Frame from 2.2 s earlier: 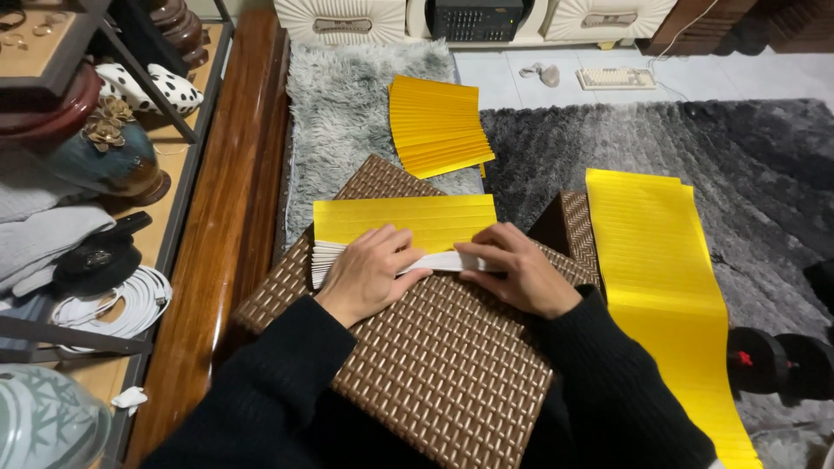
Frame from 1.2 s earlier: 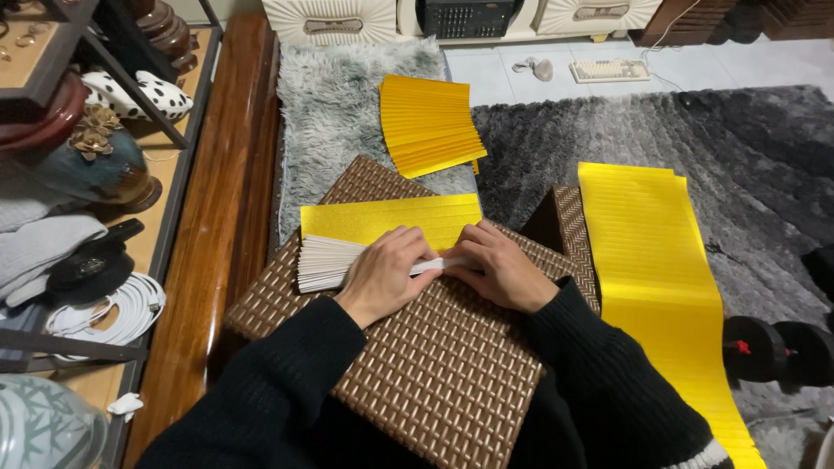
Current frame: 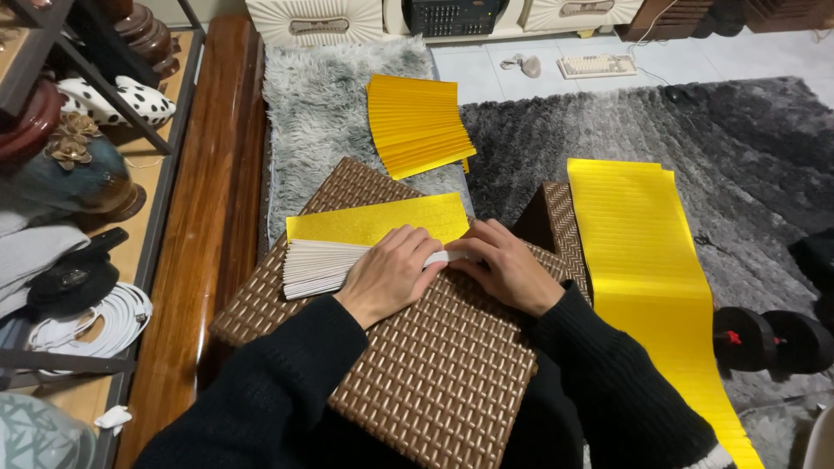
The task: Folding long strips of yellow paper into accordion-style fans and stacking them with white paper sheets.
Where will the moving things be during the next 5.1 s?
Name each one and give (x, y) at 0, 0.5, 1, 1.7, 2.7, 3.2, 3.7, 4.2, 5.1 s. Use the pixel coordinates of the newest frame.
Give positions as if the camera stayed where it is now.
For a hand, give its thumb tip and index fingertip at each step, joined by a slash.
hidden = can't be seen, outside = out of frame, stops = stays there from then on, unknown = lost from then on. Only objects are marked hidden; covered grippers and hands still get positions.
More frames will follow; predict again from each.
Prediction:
yellow pleated paper with white back: (375, 237) (366, 241) (368, 245) (386, 230) (409, 234) (405, 237) (408, 234) (422, 232) (431, 232)
left hand: (443, 264)/(441, 252) (440, 265)/(437, 245) (447, 270)/(444, 254) (423, 270)/(422, 249) (382, 282)/(377, 256) (390, 284)/(381, 264) (387, 282)/(384, 267) (381, 275)/(376, 254) (380, 272)/(371, 243)
right hand: (451, 266)/(447, 247) (453, 261)/(448, 245) (458, 265)/(457, 257) (438, 262)/(435, 259) (406, 271)/(403, 258) (393, 277)/(393, 260) (393, 279)/(395, 265) (404, 269)/(407, 248) (401, 264)/(401, 245)

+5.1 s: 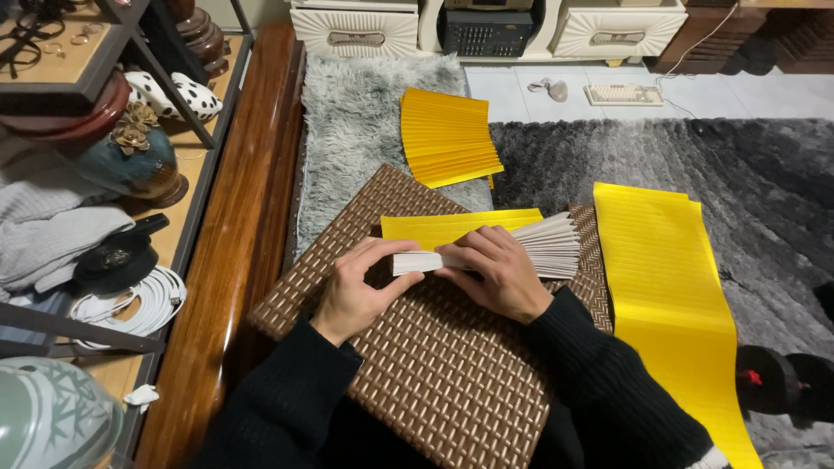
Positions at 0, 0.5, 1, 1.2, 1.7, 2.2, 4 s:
left hand: (420, 276)/(414, 247) (410, 269)/(409, 243) (412, 268)/(410, 251) (417, 273)/(417, 248) (416, 277)/(417, 256) (410, 277)/(407, 251) (425, 263)/(420, 222)
right hand: (439, 270)/(440, 251) (441, 265)/(443, 245) (424, 267)/(428, 251) (425, 270)/(436, 258) (428, 274)/(435, 264) (451, 272)/(458, 264) (385, 271)/(383, 212)

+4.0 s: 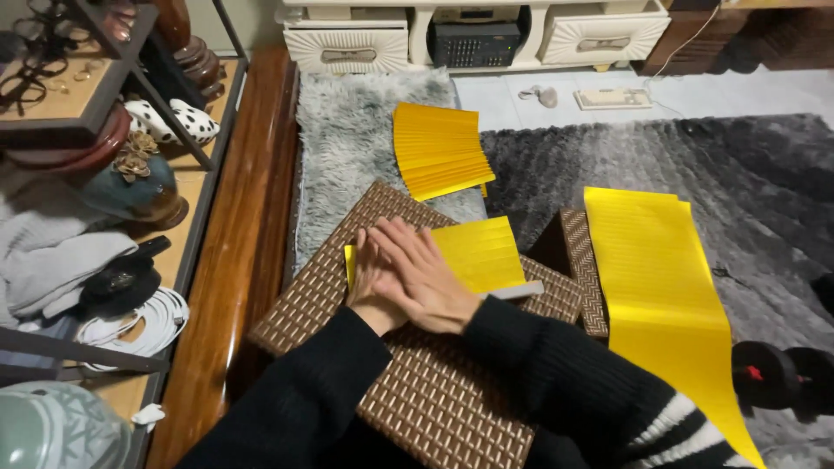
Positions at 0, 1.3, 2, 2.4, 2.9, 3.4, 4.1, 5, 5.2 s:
yellow pleated paper with white back: (450, 261) (433, 268) (441, 205) (462, 178) (445, 258) (439, 267) (429, 264) (443, 264) (443, 264)
left hand: (415, 276)/(409, 236) (447, 323)/(432, 299) (446, 266)/(431, 241) (464, 280)/(451, 237) (452, 295)/(433, 249) (426, 320)/(415, 264) (444, 334)/(411, 265) (429, 337)/(411, 286) (425, 338)/(412, 276)
right hand: (373, 286)/(370, 230) (455, 269)/(454, 226) (454, 284)/(458, 253) (460, 255)/(454, 230) (448, 303)/(452, 301) (432, 317)/(419, 279) (438, 324)/(412, 259) (390, 330)/(383, 263) (410, 333)/(400, 267)

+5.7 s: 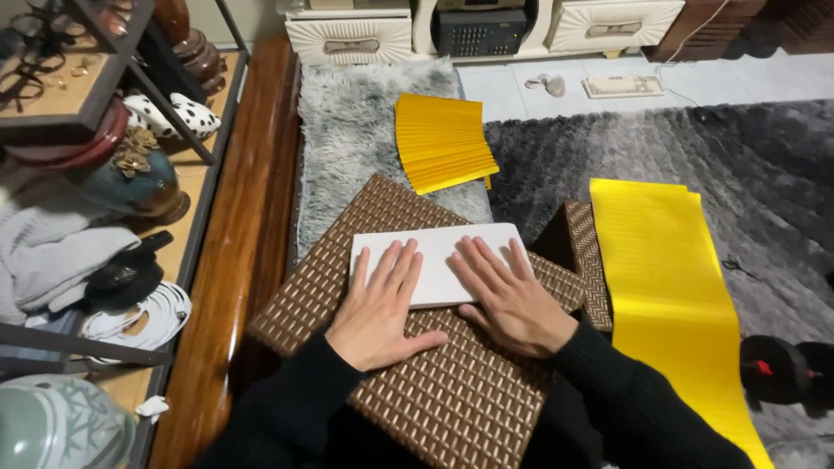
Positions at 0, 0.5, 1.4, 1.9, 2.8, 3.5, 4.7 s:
yellow pleated paper with white back: (438, 266) (411, 273) (412, 271) (412, 272) (412, 262) (408, 244) (419, 246)
left hand: (455, 346)/(419, 258) (505, 344)/(506, 253) (414, 329)/(399, 304) (404, 335)/(389, 313) (405, 304)/(391, 285) (404, 285)/(360, 269) (410, 277)/(399, 255)
right hand: (455, 315)/(450, 259) (458, 342)/(438, 281) (442, 316)/(446, 294) (441, 314)/(438, 295) (448, 300)/(444, 287) (441, 277)/(448, 264) (448, 276)/(442, 262)

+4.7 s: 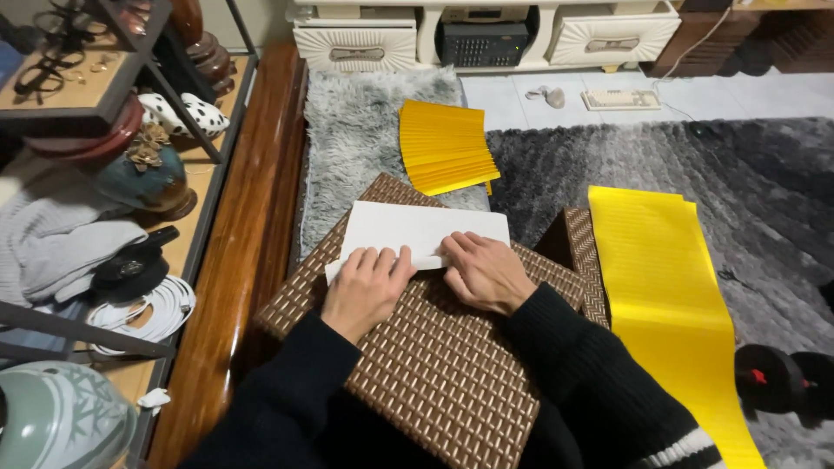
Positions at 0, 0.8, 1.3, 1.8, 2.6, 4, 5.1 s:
yellow pleated paper with white back: (424, 242) (418, 249) (404, 237) (388, 239) (390, 240) (408, 242) (465, 240)
left hand: (415, 273)/(404, 251) (422, 271)/(404, 247) (408, 255)/(395, 238) (409, 255)/(401, 245) (412, 260)/(405, 245) (408, 266)/(400, 249) (422, 273)/(412, 259)
right hand: (451, 273)/(446, 259) (436, 267)/(438, 251) (448, 250)/(445, 233) (451, 252)/(445, 235) (451, 255)/(449, 240) (453, 260)/(450, 240) (442, 266)/(434, 247)

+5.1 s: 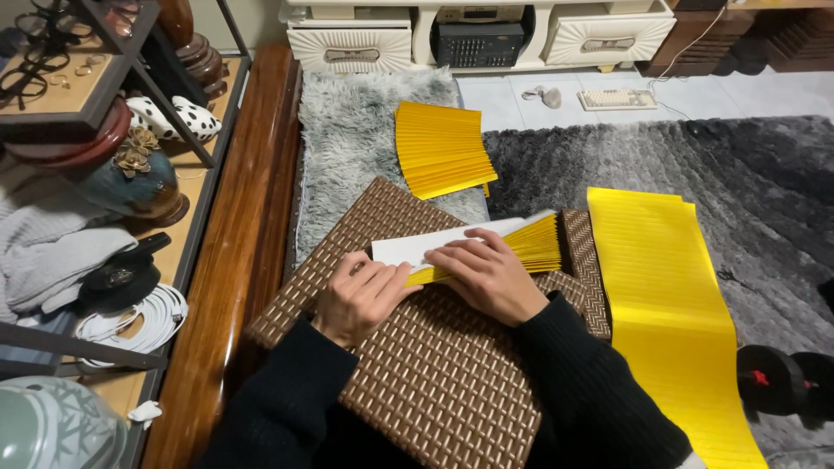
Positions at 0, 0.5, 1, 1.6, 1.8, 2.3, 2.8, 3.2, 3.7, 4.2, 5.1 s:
yellow pleated paper with white back: (461, 248) (462, 247) (439, 202) (468, 153) (402, 244) (411, 253) (412, 254) (414, 255) (414, 255) (414, 245) (406, 256)
left hand: (417, 282)/(407, 268) (417, 285)/(409, 267) (393, 262)/(387, 248) (437, 306)/(438, 276) (424, 299)/(429, 286) (424, 295)/(393, 282) (420, 293)/(384, 273) (411, 299)/(363, 271) (413, 302)/(379, 282) (409, 281)/(390, 265) (415, 282)/(396, 258)
right hand: (438, 274)/(429, 255) (444, 270)/(436, 253) (447, 271)/(451, 265) (452, 241)/(452, 225) (458, 265)/(437, 234) (444, 292)/(446, 272) (444, 287)/(450, 272) (445, 295)/(456, 276) (446, 293)/(457, 279) (442, 277)/(444, 267) (433, 279)/(422, 253)

